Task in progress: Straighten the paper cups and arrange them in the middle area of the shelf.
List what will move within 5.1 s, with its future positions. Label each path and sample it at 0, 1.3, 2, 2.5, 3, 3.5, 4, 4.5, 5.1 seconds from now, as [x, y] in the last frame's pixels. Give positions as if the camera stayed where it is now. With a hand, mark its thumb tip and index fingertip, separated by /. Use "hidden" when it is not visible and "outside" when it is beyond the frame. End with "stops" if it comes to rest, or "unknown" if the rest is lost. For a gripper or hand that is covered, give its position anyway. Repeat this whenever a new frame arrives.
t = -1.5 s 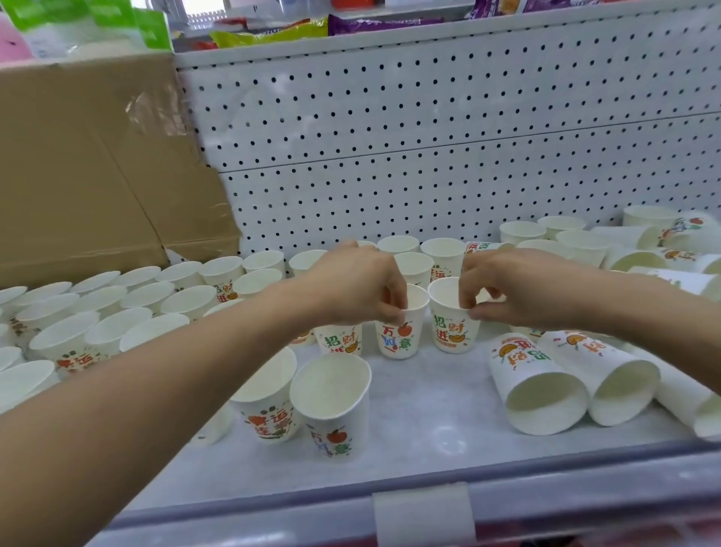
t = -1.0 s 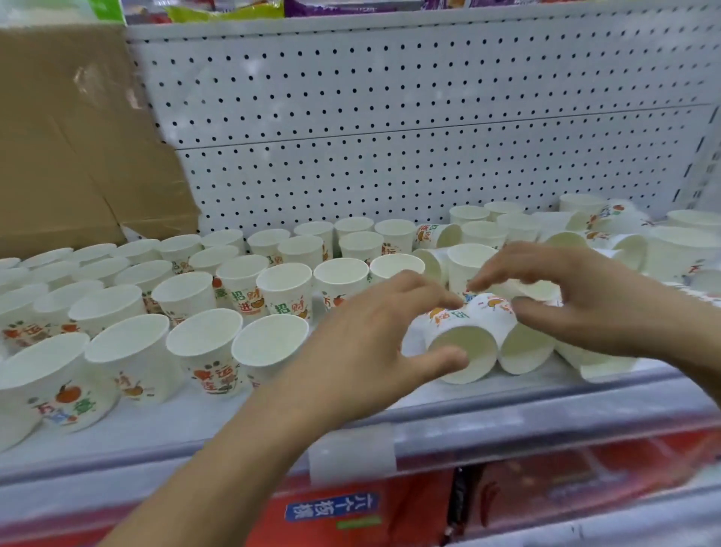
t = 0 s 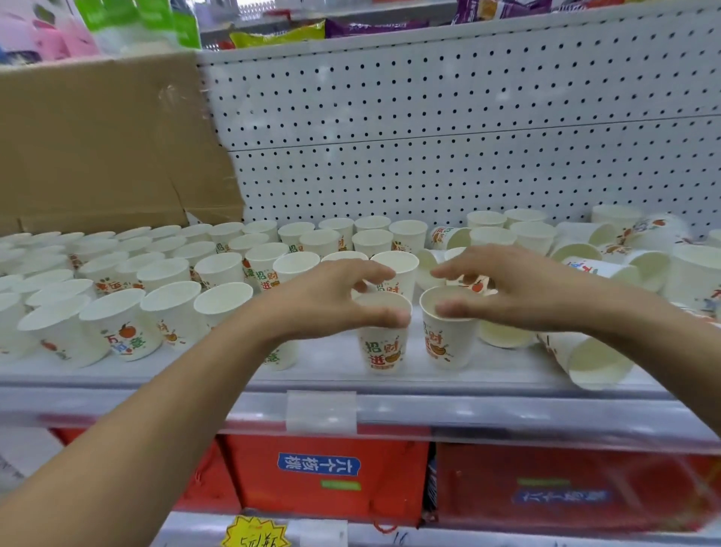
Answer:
printed white paper cup: [383, 330] [321, 335] stops
printed white paper cup: [449, 325] [387, 328] stops
printed white paper cup: [507, 330] [507, 330] [507, 330] [507, 330] [507, 330] [507, 330] [507, 330] [499, 301] [487, 314]
printed white paper cup: [586, 356] [586, 356] [586, 356] [586, 356] [586, 356] [586, 356] [586, 356] [586, 356] [539, 322]
left hand: [412, 315]/[398, 275] [453, 200]/[452, 206] [423, 233]/[415, 212] [424, 227]/[420, 204] [438, 241]/[439, 238] [428, 233]/[433, 235] [478, 254]/[483, 244] [494, 266]/[494, 269] [533, 310]/[524, 274]
right hand: [435, 306]/[428, 274] [491, 222]/[482, 218] [454, 208]/[448, 210] [459, 207]/[456, 211] [458, 267]/[447, 240] [458, 266]/[452, 239] [495, 254]/[479, 245] [604, 289]/[562, 282] [562, 279]/[544, 284]

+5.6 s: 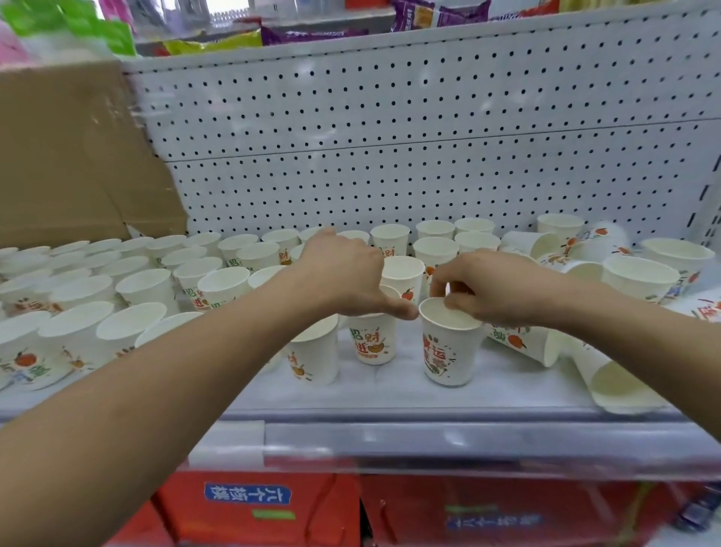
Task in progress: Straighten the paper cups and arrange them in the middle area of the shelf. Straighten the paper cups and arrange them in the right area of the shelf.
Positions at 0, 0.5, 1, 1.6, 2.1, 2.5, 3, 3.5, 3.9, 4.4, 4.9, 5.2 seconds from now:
printed white paper cup: [452, 341] [425, 339] [406, 338] stops
printed white paper cup: [462, 294] [462, 294] [462, 294] [456, 292] [466, 308] [456, 296] stops
printed white paper cup: [525, 341] [525, 341] [525, 341] [522, 307] [522, 324] [465, 352] stops
printed white paper cup: [617, 381] [617, 381] [617, 381] [617, 381] [617, 381] [617, 381] [617, 381] [625, 385] [645, 326] [628, 335] [610, 348] [610, 340]
left hand: [420, 306]/[354, 290] [403, 283]/[353, 280] [465, 309]/[445, 302] [449, 248]/[442, 253] [495, 312]/[465, 276] [452, 313]/[487, 263] [611, 369]/[644, 294] [596, 353]/[709, 355] [714, 347]/[672, 275] outside/[648, 277] [689, 377]/[666, 301] [596, 236]/[584, 228]
right hand: [445, 294]/[433, 302] [417, 299]/[404, 299] [526, 268]/[517, 271] [542, 270]/[533, 276] [540, 314]/[505, 269] [529, 329]/[495, 276] [686, 275]/[645, 250] outside/[686, 313] outside outside outside/[695, 307] outside/[690, 213]

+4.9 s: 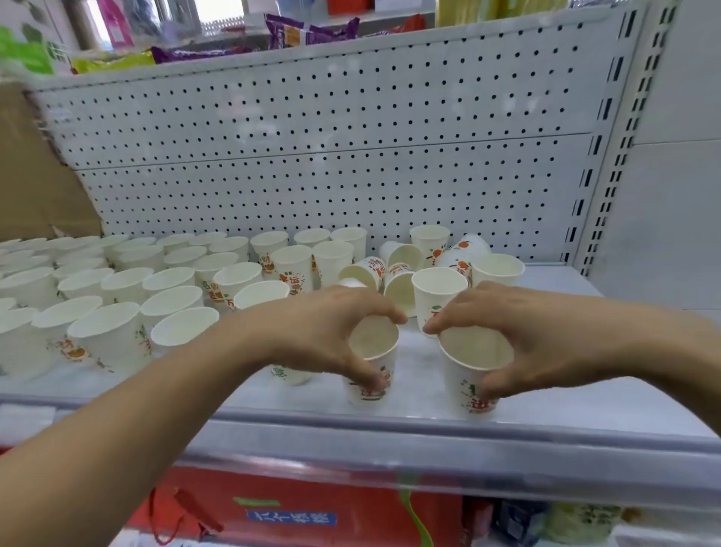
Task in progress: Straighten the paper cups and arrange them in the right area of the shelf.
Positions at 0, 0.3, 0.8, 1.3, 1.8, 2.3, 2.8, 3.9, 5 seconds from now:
printed white paper cup: [371, 359] [368, 344] stops
printed white paper cup: [475, 368] [482, 355] stops
printed white paper cup: [355, 301] [355, 301] [345, 282] [322, 296] [318, 307] stops
printed white paper cup: [400, 290] [400, 290] [395, 288] [384, 291] [379, 299] stops
printed white paper cup: [400, 256] [400, 256] [400, 256] [400, 256] [400, 256] [400, 259] [389, 244] [392, 254] [392, 254]
left hand: [388, 389]/[413, 316] [358, 252]/[357, 244] [343, 253]/[344, 255] [332, 263]/[340, 267] [351, 257]/[355, 246] [367, 234]/[365, 235] [352, 224]/[356, 227] [389, 223]/[394, 226] [430, 225]/[439, 224]
right hand: [468, 391]/[415, 324] [437, 264]/[419, 234] [401, 268]/[397, 264] [388, 262]/[380, 267] [396, 232]/[396, 236] [403, 241]/[400, 233] [411, 216]/[414, 218] [467, 205]/[456, 210] [499, 229]/[485, 224]

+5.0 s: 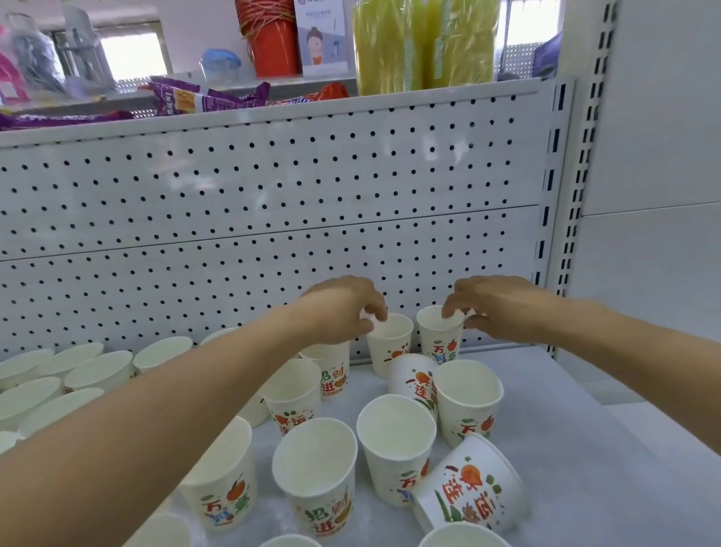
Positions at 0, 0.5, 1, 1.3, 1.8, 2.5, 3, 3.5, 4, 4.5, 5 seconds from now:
printed white paper cup: [390, 343] [392, 340] [394, 336] [394, 336] [394, 336] [394, 336] [401, 328] stops
printed white paper cup: [467, 400] [464, 389] [466, 376] [469, 372] [469, 372] [469, 372] [469, 372] [468, 371] [461, 365] [469, 365] [469, 365]
printed white paper cup: [397, 445] [397, 445] [397, 445] [397, 445] [397, 452] [405, 469] [405, 469] [405, 469] [405, 469] [405, 469] [415, 440]
printed white paper cup: [471, 487] [471, 487] [471, 487] [471, 487] [504, 436] [548, 480] [548, 480] [548, 480] [548, 480] [548, 480] [508, 425]
left hand: [376, 321]/[387, 316] [424, 372]/[431, 360] [395, 377]/[404, 370] [432, 431]/[422, 422] [378, 460]/[393, 453] [380, 323]/[389, 318] [395, 328]/[399, 315] [417, 385]/[413, 362] [424, 373]/[416, 367] [444, 463]/[466, 391] [432, 460]/[437, 390]
right hand: [458, 317]/[440, 311] [470, 391]/[479, 388] [464, 376]/[460, 373] [475, 448]/[539, 495] [520, 437]/[521, 443] [477, 316]/[466, 318] [449, 322]/[448, 317] [475, 370]/[467, 348] [466, 364]/[468, 364] [557, 440]/[487, 372] [520, 449]/[500, 429]

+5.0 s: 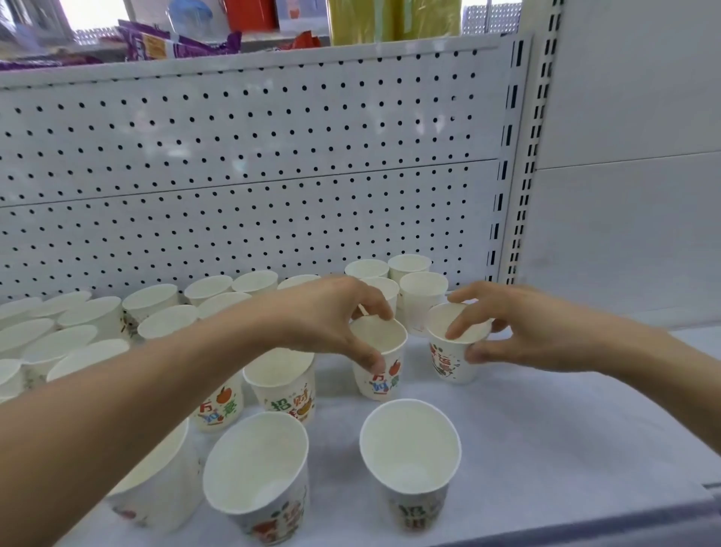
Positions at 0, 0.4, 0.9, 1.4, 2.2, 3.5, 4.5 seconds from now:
printed white paper cup: [258, 476] [258, 476] [258, 476] [258, 476] [258, 476] [392, 382] [397, 405]
printed white paper cup: [410, 460] [410, 460] [410, 460] [410, 460] [410, 460] [468, 379] [469, 380]
printed white paper cup: [377, 356] [381, 352] [377, 350] [379, 348] [379, 339] stops
printed white paper cup: [455, 341] [442, 340] [441, 339] [438, 336] [437, 327] stops
left hand: [388, 364]/[397, 315] [385, 355]/[385, 320] [396, 347]/[380, 313] [395, 345]/[381, 309] [383, 327]/[369, 302] [433, 427]/[371, 330] [448, 419]/[388, 345]
right hand: [461, 356]/[446, 341] [459, 346]/[450, 344] [453, 340]/[454, 340] [467, 316]/[453, 322] [444, 349]/[414, 335] [459, 404]/[467, 321] [484, 369]/[482, 320]

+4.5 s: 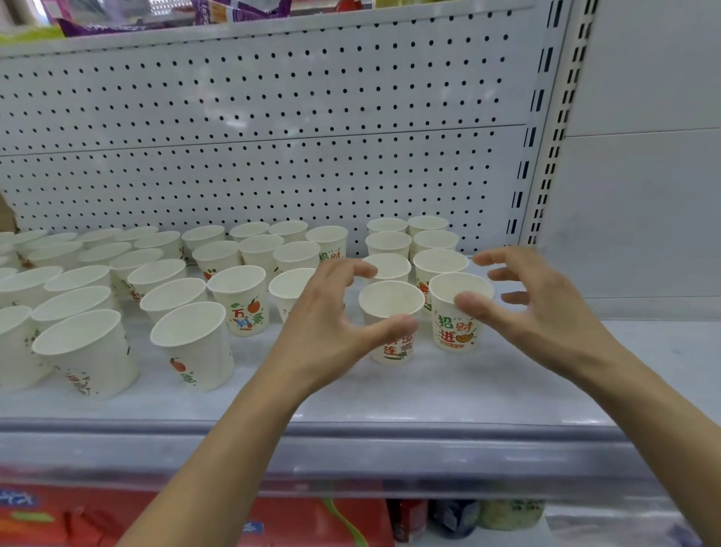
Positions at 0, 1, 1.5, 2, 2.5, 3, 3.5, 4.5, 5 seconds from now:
printed white paper cup: [194, 344] [194, 344] [194, 344] [175, 360] [358, 373] [382, 365] [391, 355] [414, 354] hidden
printed white paper cup: [291, 292] [291, 292] [278, 308] [277, 307] [460, 374] [463, 364] [469, 359] hidden hidden
printed white paper cup: [296, 255] [296, 255] [296, 255] [296, 255] [296, 255] [296, 255] [296, 255] [294, 266] [311, 304]
left hand: [421, 324]/[384, 270] [335, 289]/[325, 255] [133, 361]/[161, 327] [171, 356]/[163, 359] [369, 377]/[358, 379] [400, 399]/[345, 301] [433, 385]/[350, 300] [259, 255]/[265, 248] [261, 232]/[265, 234]
right hand: [461, 294]/[471, 261] [409, 272]/[418, 239] [280, 301]/[277, 291] [283, 296]/[263, 287] [479, 372]/[460, 366] [458, 390]/[506, 286] [443, 378]/[488, 295] [302, 269]/[301, 262] [267, 242]/[283, 239]

